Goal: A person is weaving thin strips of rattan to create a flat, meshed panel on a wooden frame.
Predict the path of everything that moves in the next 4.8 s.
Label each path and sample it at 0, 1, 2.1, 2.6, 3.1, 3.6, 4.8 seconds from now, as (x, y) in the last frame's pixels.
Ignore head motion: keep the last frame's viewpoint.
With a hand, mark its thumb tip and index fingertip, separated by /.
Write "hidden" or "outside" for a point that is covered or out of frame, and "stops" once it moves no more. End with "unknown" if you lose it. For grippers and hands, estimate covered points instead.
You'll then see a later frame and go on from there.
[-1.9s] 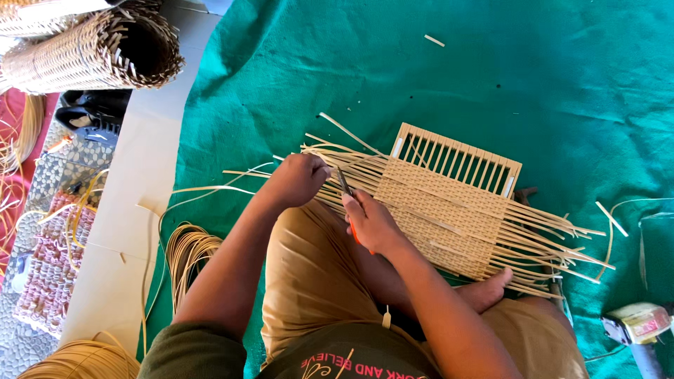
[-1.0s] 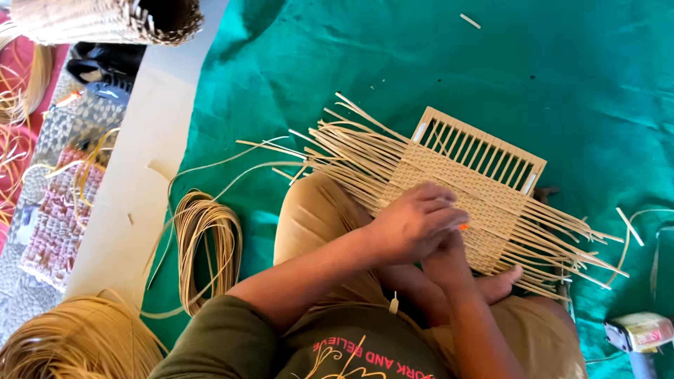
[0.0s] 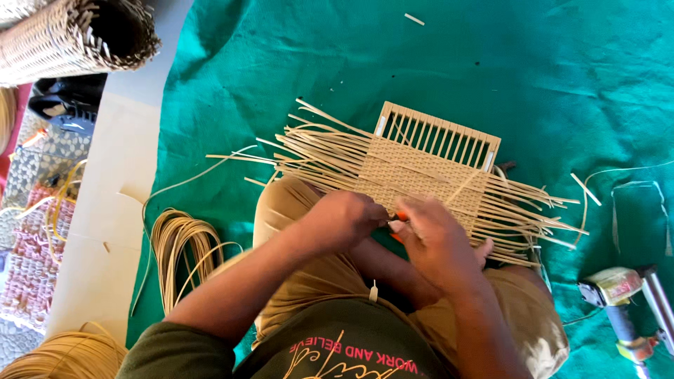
long thin rattan strip: (388, 218) (409, 219) (350, 107) (345, 108) (344, 112) (353, 112) (360, 113)
left hand: (382, 224)/(381, 223) (417, 222)/(407, 207) (389, 115)/(386, 116) (365, 111)/(363, 112) (374, 117)/(372, 120) (378, 119)/(375, 120) (365, 112)/(365, 110)
right hand: (395, 228)/(397, 200) (410, 231)/(408, 223) (407, 127)/(410, 132) (393, 126)/(391, 124) (396, 129)/(399, 134) (406, 129)/(403, 134) (428, 133)/(433, 140)

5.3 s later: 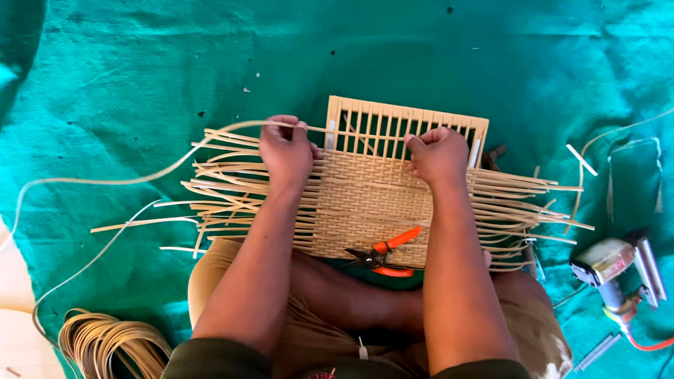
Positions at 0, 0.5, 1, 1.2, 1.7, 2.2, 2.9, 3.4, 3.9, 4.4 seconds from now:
long thin rattan strip: (297, 125) (300, 128) (306, 129) (294, 127) (297, 127) (305, 129) (306, 131) (322, 131) (325, 135) (316, 135)
left hand: (300, 125)/(297, 121) (315, 128)/(312, 125) (321, 135)/(320, 131) (301, 129)/(300, 125) (304, 127)/(303, 123) (320, 130)/(318, 128) (318, 130)/(314, 128) (324, 130)/(319, 131) (325, 133)/(319, 132) (329, 140)/(322, 136)
right hand: (410, 140)/(417, 145) (430, 139)/(431, 143) (454, 145)/(460, 146) (449, 147)/(454, 146) (473, 145)/(475, 147) (484, 140)/(479, 150) (559, 169)/(554, 188) (605, 171)/(594, 179) (512, 158)/(509, 158) (389, 158)/(385, 141)

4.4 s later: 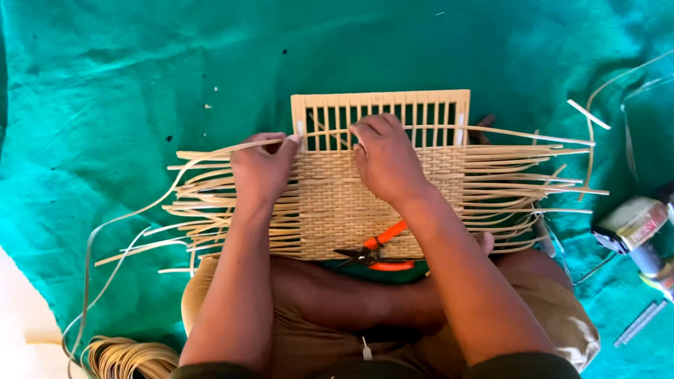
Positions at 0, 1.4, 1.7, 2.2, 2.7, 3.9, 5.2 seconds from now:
orange-handled pruning shears: (374, 251) (374, 251) (374, 251) (374, 251) (364, 258) (297, 255) (363, 236)
long thin rattan strip: (276, 140) (283, 154) (285, 154) (234, 157) (164, 192) outside (297, 238)
left hand: (292, 142)/(285, 139) (408, 169)/(406, 146) (405, 168)/(403, 152) (296, 162)/(297, 144) (232, 164)/(231, 165) (196, 281)/(216, 270) (263, 260)/(261, 242)
right hand: (357, 150)/(350, 134) (425, 150)/(419, 142) (422, 162)/(417, 152) (395, 195)/(394, 184) (383, 287)/(360, 240) (280, 294)/(289, 264) (395, 218)/(400, 228)

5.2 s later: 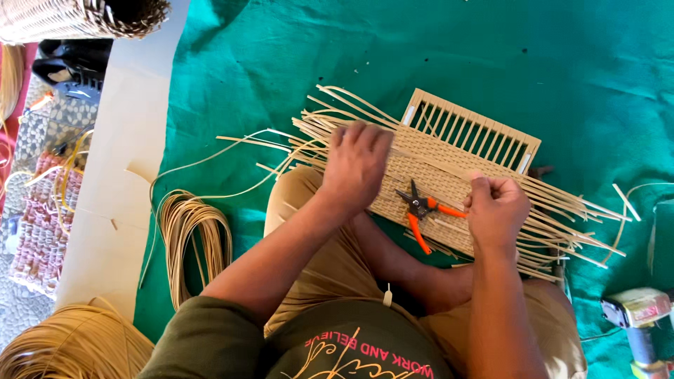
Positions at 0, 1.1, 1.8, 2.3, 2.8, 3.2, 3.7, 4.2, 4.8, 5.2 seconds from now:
long thin rattan strip: (405, 155) (364, 90) (373, 91) (379, 104) (384, 106) (384, 104) (380, 104) (377, 103) (384, 106) (358, 105)
left hand: (384, 151)/(389, 138) (383, 99)/(381, 99) (394, 99)/(394, 100) (403, 108)/(402, 109) (401, 110)/(397, 108) (395, 102)/(387, 101) (385, 101)/(380, 98) (383, 100)/(380, 98) (394, 104)/(390, 100) (357, 96)/(352, 96)
right hand: (475, 176)/(475, 186) (406, 130)/(405, 122) (409, 133)/(420, 116) (436, 125)/(436, 131) (453, 129)/(448, 135) (457, 130)/(454, 137) (468, 132)/(473, 139) (485, 137)/(492, 146) (489, 136)/(493, 147) (495, 148)/(495, 157)

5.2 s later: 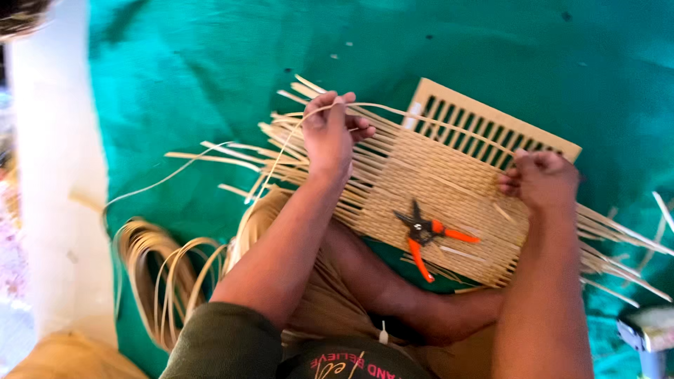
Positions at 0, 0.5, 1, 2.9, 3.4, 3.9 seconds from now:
long thin rattan strip: (342, 104) (314, 209) (258, 317) (288, 258) (313, 304) outside
small coil of rattan strips: (166, 282) (166, 282) (166, 282) outside outside outside
left hand: (338, 101)/(333, 98) (253, 265)/(286, 237) (254, 312)/(278, 311) (116, 297)/(19, 325) (168, 332)/(174, 322) outside
right hand: (516, 151)/(516, 162) (504, 139)/(527, 136) (257, 345)/(257, 316) (423, 297)/(414, 291) unknown

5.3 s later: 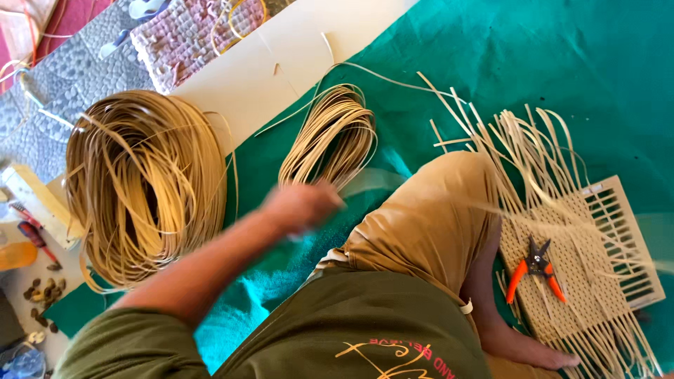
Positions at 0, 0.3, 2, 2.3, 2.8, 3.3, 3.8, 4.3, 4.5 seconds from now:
long thin rattan strip: (421, 192) (435, 235) (312, 225) (409, 149) (438, 141) (451, 114) (427, 148) (479, 174) (480, 198)
small coil of rattan strips: (331, 139) (331, 139) (331, 139) (331, 139) (331, 139) (331, 139) (344, 159) (330, 162) (332, 160)
left hand: (333, 189)/(324, 210) (429, 238)/(420, 228) (359, 232)/(351, 240) (417, 171)/(411, 186) (397, 170)/(401, 167) (356, 165)/(354, 177) (386, 128)/(381, 125) (318, 171)/(300, 141) (359, 176)/(358, 118)
right hand: (653, 259)/(611, 227) (436, 258)/(447, 214) (635, 32)/(617, 77) (396, 236)/(393, 227) (507, 104)/(481, 137) (641, 80)/(602, 71) (430, 182)/(422, 201) (577, 125)/(566, 128) (592, 121)/(581, 126)

